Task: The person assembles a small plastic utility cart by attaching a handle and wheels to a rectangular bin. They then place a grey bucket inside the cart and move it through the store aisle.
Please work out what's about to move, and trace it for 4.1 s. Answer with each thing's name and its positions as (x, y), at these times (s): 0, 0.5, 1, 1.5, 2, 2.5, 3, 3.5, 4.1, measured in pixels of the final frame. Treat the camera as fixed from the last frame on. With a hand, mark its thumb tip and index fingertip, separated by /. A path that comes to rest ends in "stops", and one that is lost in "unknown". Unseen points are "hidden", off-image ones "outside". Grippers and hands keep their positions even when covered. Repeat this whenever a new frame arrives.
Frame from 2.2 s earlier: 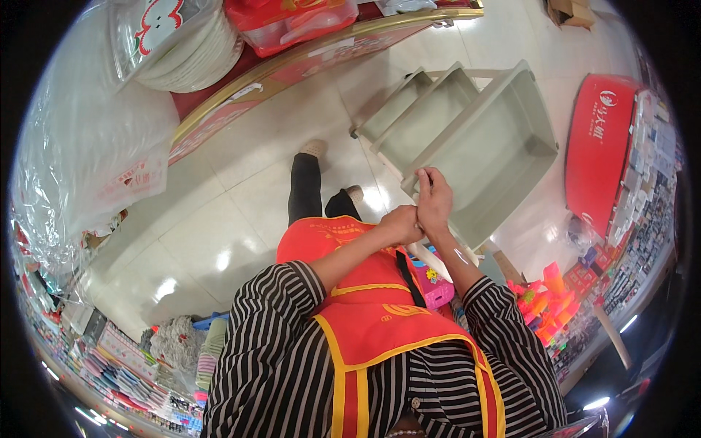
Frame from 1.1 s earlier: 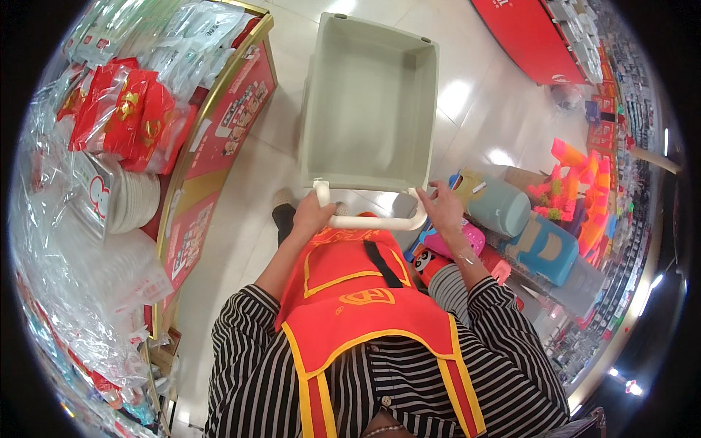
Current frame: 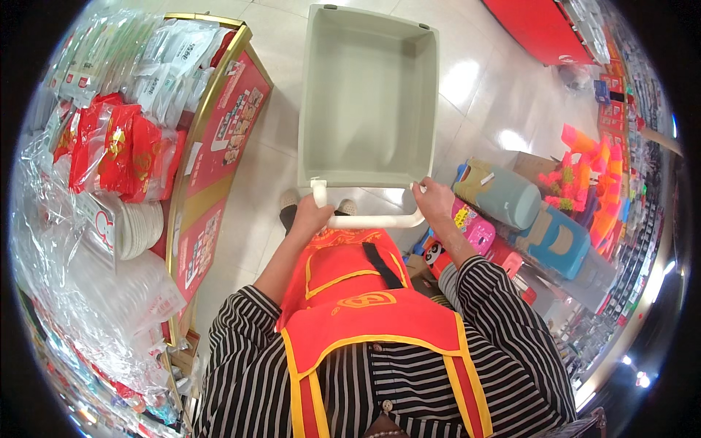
grey-green tiered plastic cart with cream handle: (369, 104) (374, 95) (366, 78) (368, 84) (386, 67) (378, 71) (365, 82) (361, 85) (359, 87)
left hand: (330, 209)/(325, 208) (328, 188)/(321, 187) (319, 183)/(301, 189) (339, 189)/(336, 200) (390, 151)/(388, 153) (392, 160)/(372, 165) (368, 194)/(364, 194) stops
right hand: (416, 184)/(423, 187) (417, 171)/(423, 175) (397, 164)/(390, 170) (415, 155)/(407, 153) (412, 156)/(406, 176) (416, 111)/(410, 126) (393, 111)/(395, 105) (390, 123)/(396, 114) (390, 125)/(398, 117)

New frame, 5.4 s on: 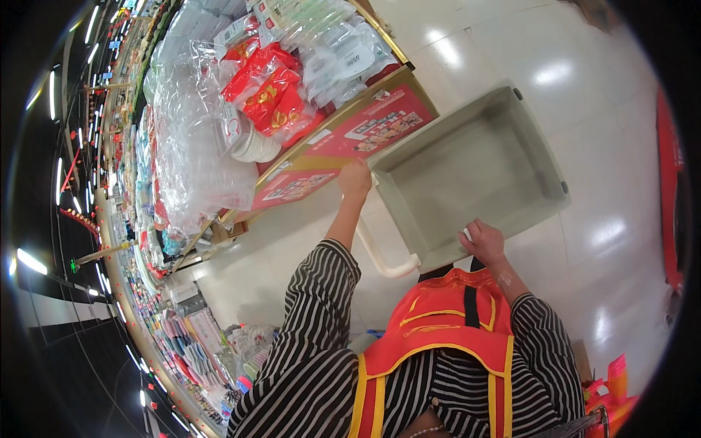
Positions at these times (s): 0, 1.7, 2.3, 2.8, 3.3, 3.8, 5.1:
small white plastic clip: hidden (513, 259) (548, 217) (562, 220) (562, 201) (559, 195) (553, 190)
left hand: (362, 158)/(360, 171) (505, 261)/(510, 253) (543, 219)/(539, 210) (556, 222)/(555, 210) (563, 212)/(555, 196) (558, 205)/(551, 188) (551, 196)/(547, 195)
right hand: (463, 233)/(473, 232) (525, 254)/(508, 250) (567, 216)/(555, 211) (567, 228)/(561, 213) (569, 202)/(565, 200) (568, 199)/(564, 194) (561, 188)/(556, 186)

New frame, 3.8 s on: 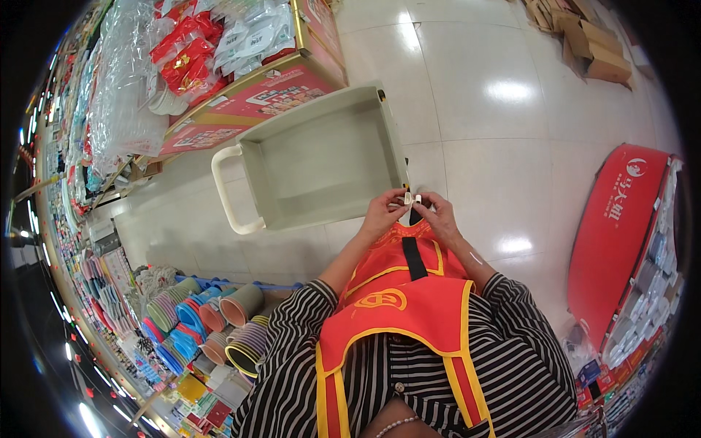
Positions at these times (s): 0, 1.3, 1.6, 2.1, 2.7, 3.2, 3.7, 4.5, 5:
small white plastic clip: hidden hidden hidden hidden hidden (412, 161) (396, 140) (390, 117) (386, 98)
left hand: (406, 208)/(405, 190) (403, 197)/(401, 195) (404, 195)/(400, 194) (405, 190)/(398, 194) (402, 188)/(392, 190) (413, 177)/(409, 165) (392, 147)/(393, 141) (393, 129)/(392, 126) (383, 120)/(385, 118)
right hand: (416, 205)/(416, 199) (418, 192)/(416, 190) (417, 190)/(416, 189) (412, 194)/(414, 189) (433, 184)/(432, 184) (413, 162)/(411, 150) (409, 136)/(400, 133) (400, 120)/(396, 120) (396, 94)/(391, 97)

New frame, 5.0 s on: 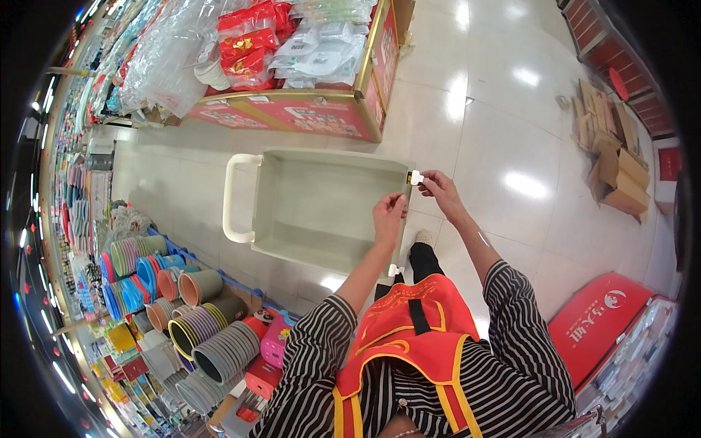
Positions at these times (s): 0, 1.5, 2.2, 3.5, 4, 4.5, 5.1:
grey-green tiered plastic cart with cream handle: (329, 211) (329, 211) (313, 213) (311, 240) (319, 258) (328, 336) (367, 370)
small white plastic clip: (394, 270) (394, 270) (394, 270) (328, 319) hidden hidden (405, 417)
small white plastic clip: (415, 177) (411, 180) (411, 175) (398, 258) (393, 291) (412, 332) (443, 358)
left hand: (403, 198)/(405, 196) (410, 180)/(403, 185) (408, 185)/(395, 186) (326, 301)/(324, 302) (327, 328)/(323, 325) (367, 373)/(362, 380) (410, 381)/(415, 392)
right hand: (426, 179)/(419, 177) (418, 178)/(418, 176) (415, 171)/(421, 161) (393, 249)/(406, 247) (377, 267)/(374, 249) (389, 317)/(385, 305) (389, 340)/(387, 332)

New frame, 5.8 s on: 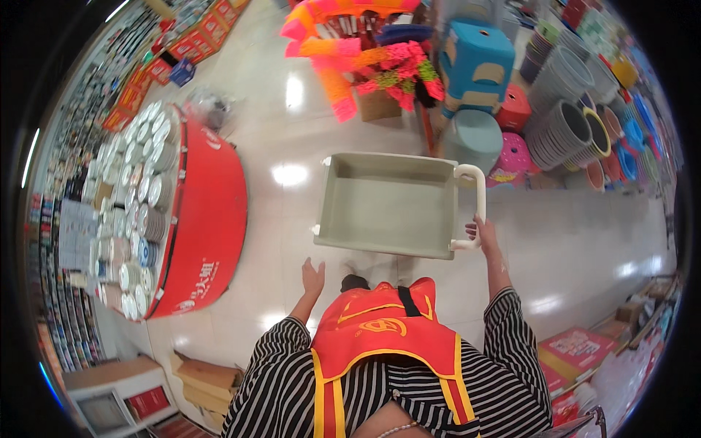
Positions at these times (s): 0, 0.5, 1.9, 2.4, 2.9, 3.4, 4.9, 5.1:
grey-green tiered plastic cart with cream handle: (391, 206) (326, 169) (262, 94) (265, 66) (258, 47) (264, 31) (308, 2) (315, 0)
small white plastic clip: (326, 161) (282, 117) (272, 49) (274, 28) (267, 17) (273, 5) outside outside
small white plastic clip: (315, 230) (253, 167) (240, 65) (249, 41) (242, 29) (253, 14) outside outside
left hand: (323, 263)/(307, 258) (310, 302)/(305, 298) (242, 132)/(233, 131) (243, 98)/(240, 95) (239, 75)/(236, 73) (244, 53)/(243, 50) (287, 14)/(288, 12) (294, 11)/(296, 9)
right hand: (475, 214)/(474, 220) (389, 194)/(385, 200) (281, 116)/(289, 107) (283, 84)/(289, 79) (271, 58)/(276, 56) (273, 41)/(277, 41) (307, 11)/(310, 12) (313, 10)/(316, 10)

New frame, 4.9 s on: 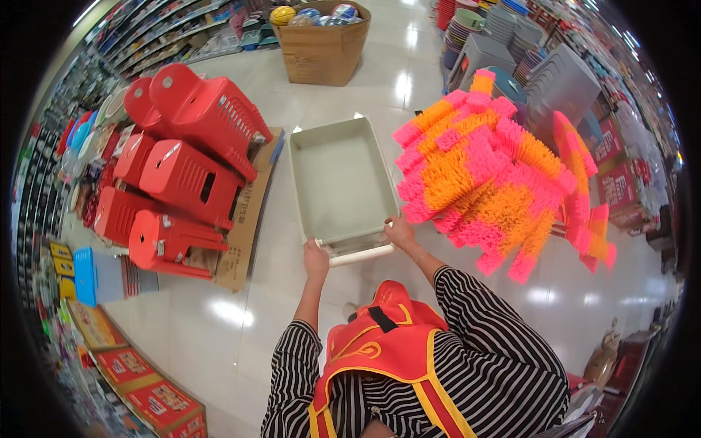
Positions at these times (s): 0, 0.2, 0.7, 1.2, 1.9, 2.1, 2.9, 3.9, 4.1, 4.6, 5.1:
grey-green tiered plastic cart with cream handle: (343, 183) (344, 165) (338, 119) (342, 86) (342, 48) (341, 42) (341, 49) (341, 38) (342, 35) (344, 43) (340, 57)
small white plastic clip: (358, 115) (362, 103) (365, 73) (366, 51) (371, 23) (370, 19) (382, 35) hidden hidden (383, 38) (386, 57)
small white plastic clip: (297, 129) (305, 112) (317, 73) (329, 49) (338, 20) (340, 16) (353, 23) (355, 26) (357, 24) (357, 32) (352, 51)
left hand: (320, 249)/(312, 237) (317, 223)/(311, 211) (307, 160)/(304, 150) (311, 114)/(310, 108) (307, 68)/(305, 62) (306, 61)/(304, 57) (300, 53)/(296, 57) (308, 46)/(314, 53) (313, 42)/(319, 49) (311, 58)/(312, 64) (287, 45)/(293, 52)
right hand: (386, 226)/(388, 221) (383, 208)/(385, 204) (367, 159)/(368, 156) (362, 121)/(364, 120) (345, 71)/(351, 72) (341, 60)/(350, 63) (347, 36)/(349, 40) (366, 31)/(370, 32) (367, 29)/(371, 29) (371, 27)/(372, 33) (369, 61)/(372, 68)

